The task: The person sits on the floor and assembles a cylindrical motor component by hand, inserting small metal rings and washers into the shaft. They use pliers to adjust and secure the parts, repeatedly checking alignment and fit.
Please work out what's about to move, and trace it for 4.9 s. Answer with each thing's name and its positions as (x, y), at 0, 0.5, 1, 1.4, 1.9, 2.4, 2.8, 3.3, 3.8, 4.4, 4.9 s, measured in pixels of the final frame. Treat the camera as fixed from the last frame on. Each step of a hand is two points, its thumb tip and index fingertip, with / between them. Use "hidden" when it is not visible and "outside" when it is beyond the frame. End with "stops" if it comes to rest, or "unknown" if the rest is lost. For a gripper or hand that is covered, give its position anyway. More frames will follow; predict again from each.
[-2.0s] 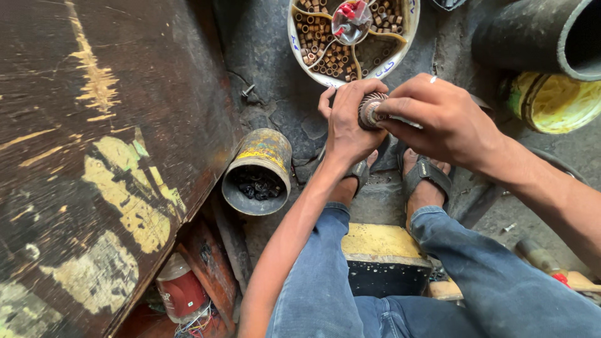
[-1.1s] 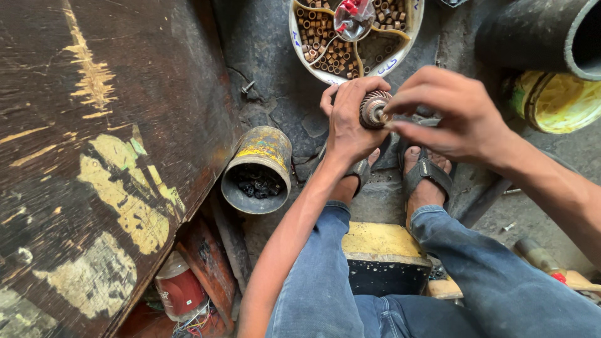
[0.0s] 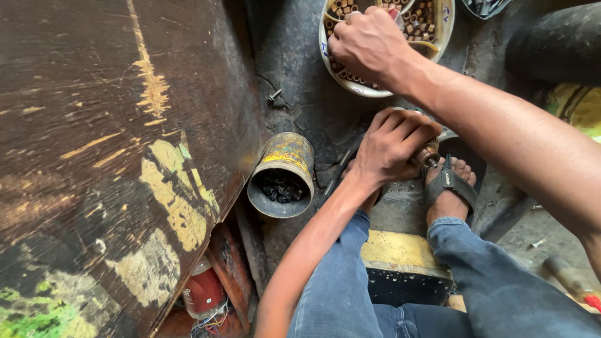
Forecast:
motor armature with shaft: (419, 150) (417, 140) (389, 121) (394, 121) (394, 120) (396, 121) (397, 121) (398, 123) (395, 121) (398, 124) (403, 119)
small bronze bushing: hidden hidden hidden (403, 104) (403, 114) (403, 124) (404, 124) hidden hidden hidden hidden
small bronze bushing: hidden hidden hidden hidden hidden hidden hidden hidden hidden (383, 49) (411, 123)
left hand: (423, 146)/(437, 127) (426, 138)/(430, 116) (409, 123)/(396, 98) (411, 121)/(400, 94) (411, 119)/(404, 95) (421, 124)/(403, 95) (417, 124)/(404, 96) (408, 130)/(401, 101) (407, 131)/(403, 101) (408, 134)/(406, 100) (424, 124)/(414, 98)
right hand: (341, 44)/(346, 42) (349, 42)/(356, 39) (340, 45)/(342, 41) (410, 112)/(403, 91) (410, 135)/(400, 117) (417, 135)/(403, 114) (416, 134)/(407, 115) (369, 71)/(367, 56) (367, 20)/(358, 3) (391, 59)/(390, 53) (422, 137)/(416, 115)

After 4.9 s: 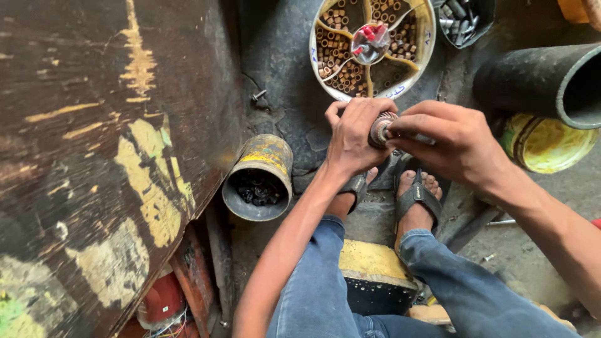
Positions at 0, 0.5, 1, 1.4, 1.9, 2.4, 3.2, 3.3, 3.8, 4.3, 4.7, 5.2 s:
motor armature with shaft: (380, 130) (380, 132) (379, 132) (380, 130) (383, 131) (381, 130) (381, 131) (382, 131) (390, 137) (392, 141) (387, 131) (386, 133)
left hand: (398, 137)/(392, 111) (398, 140)/(391, 114) (394, 137)/(390, 113) (394, 136)/(390, 111) (394, 140)/(391, 112) (400, 139)/(391, 111) (395, 134)/(391, 112) (396, 135)/(393, 111) (398, 142)/(401, 118) (398, 144)/(403, 121) (400, 129)/(396, 113) (400, 136)/(394, 111)
right hand: (397, 147)/(394, 126) (400, 152)/(390, 132) (408, 156)/(387, 132) (411, 157)/(389, 127) (410, 143)/(401, 123) (398, 150)/(397, 128) (399, 156)/(386, 131) (402, 160)/(386, 131) (424, 163)/(403, 135) (419, 166)/(409, 140) (390, 151)/(414, 138) (404, 151)/(400, 128)

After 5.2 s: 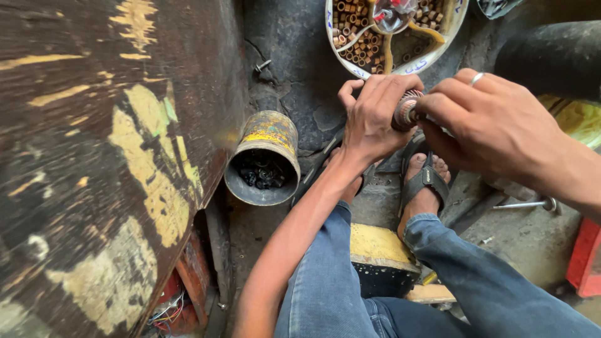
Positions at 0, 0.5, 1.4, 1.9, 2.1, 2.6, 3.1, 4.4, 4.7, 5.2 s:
motor armature with shaft: (405, 110) (401, 107) (401, 108) (400, 108) (400, 108) (402, 108) (400, 109) (398, 108) (394, 122) (392, 125)
small bronze bushing: (414, 115) (411, 112) (413, 113) (412, 114) (413, 114) (415, 115) (411, 116) (408, 113) (403, 131) (400, 135)
left hand: (419, 114)/(417, 86) (426, 119)/(413, 85) (425, 117)/(413, 85) (426, 118)/(413, 85) (424, 116)/(413, 86) (424, 114)/(415, 85) (421, 121)/(413, 88) (420, 118)/(411, 86) (416, 129)/(410, 101) (422, 141)/(410, 105)
right hand: (427, 130)/(425, 104) (420, 127)/(413, 102) (419, 122)/(419, 101) (415, 124)/(411, 103) (415, 123)/(414, 104) (418, 119)/(416, 103) (419, 124)/(414, 101) (413, 126)/(410, 104) (416, 144)/(412, 121) (414, 146)/(410, 124)

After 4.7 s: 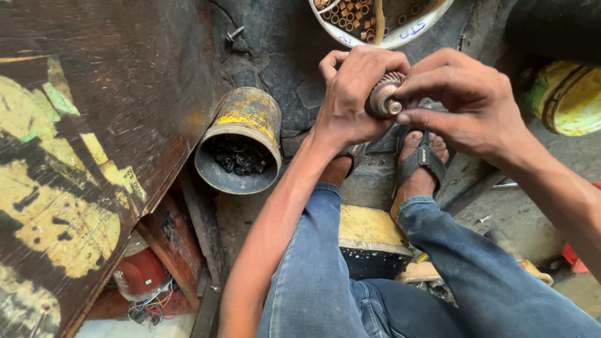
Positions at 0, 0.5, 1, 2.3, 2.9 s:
motor armature with shaft: (384, 96) (382, 99) (387, 91) (408, 96) (407, 96)
left hand: (409, 103)/(402, 70) (415, 117)/(402, 75) (407, 102)/(409, 70) (423, 110)/(430, 70) (422, 109)/(428, 71)
right hand: (408, 120)/(403, 94) (406, 123)/(401, 97) (409, 112)/(386, 93) (428, 108)/(458, 103) (421, 123)/(443, 105)

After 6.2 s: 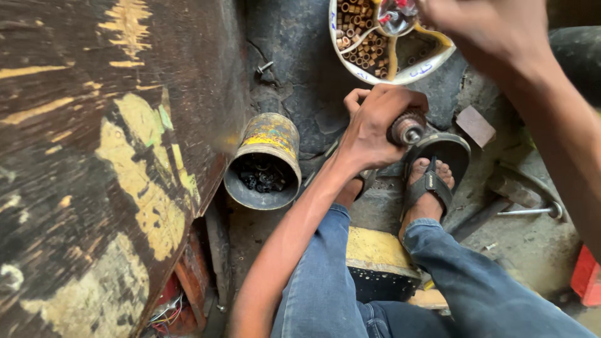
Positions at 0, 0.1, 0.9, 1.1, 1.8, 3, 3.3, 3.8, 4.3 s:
motor armature with shaft: (406, 128) (412, 122) (415, 115) (415, 116) (411, 116) (406, 117) (407, 118) (406, 120) (412, 119)
small bronze bushing: hidden (444, 65) hidden hidden hidden (417, 126) (419, 128) (418, 130) (426, 128)
left hand: (411, 136)/(423, 107) (415, 132)/(427, 102) (426, 122)/(434, 98) (422, 122)/(432, 99) (423, 122)/(430, 100) (425, 128)/(424, 99) (427, 127)/(424, 101) (428, 129)/(423, 103) (434, 130)/(428, 101)
right hand: (437, 27)/(440, 31) (449, 73)/(450, 65) (444, 135)/(440, 113) (454, 148)/(433, 114) (445, 138)/(450, 124) (427, 141)/(423, 114) (423, 138)/(426, 119) (413, 141)/(424, 123) (421, 137)/(435, 120)

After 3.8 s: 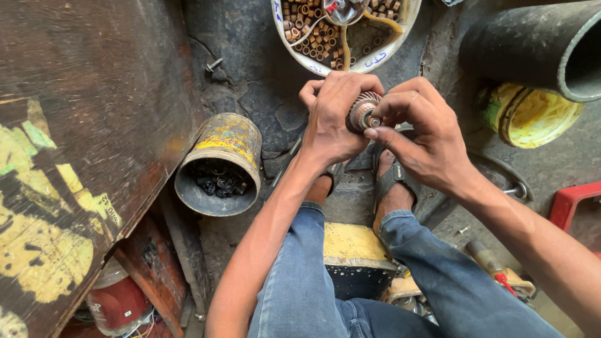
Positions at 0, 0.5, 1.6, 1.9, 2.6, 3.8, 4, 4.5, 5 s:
motor armature with shaft: (363, 112) (370, 110) (366, 113) (365, 118) (359, 140) (391, 131) (389, 119) (381, 128) (391, 115)
left hand: (386, 119)/(378, 93) (392, 120)/(383, 90) (381, 120)/(382, 94) (374, 131)/(381, 101) (358, 147)/(375, 127) (377, 144)/(406, 122) (379, 131)/(403, 111) (384, 138)/(399, 118) (394, 130)/(412, 105)
right hand: (371, 133)/(379, 113) (379, 128)/(390, 110) (399, 137)/(376, 109) (394, 152)/(379, 119) (366, 161)/(366, 159) (406, 154)/(405, 146) (406, 146)/(412, 135) (385, 130)/(383, 148) (413, 137)/(420, 133)

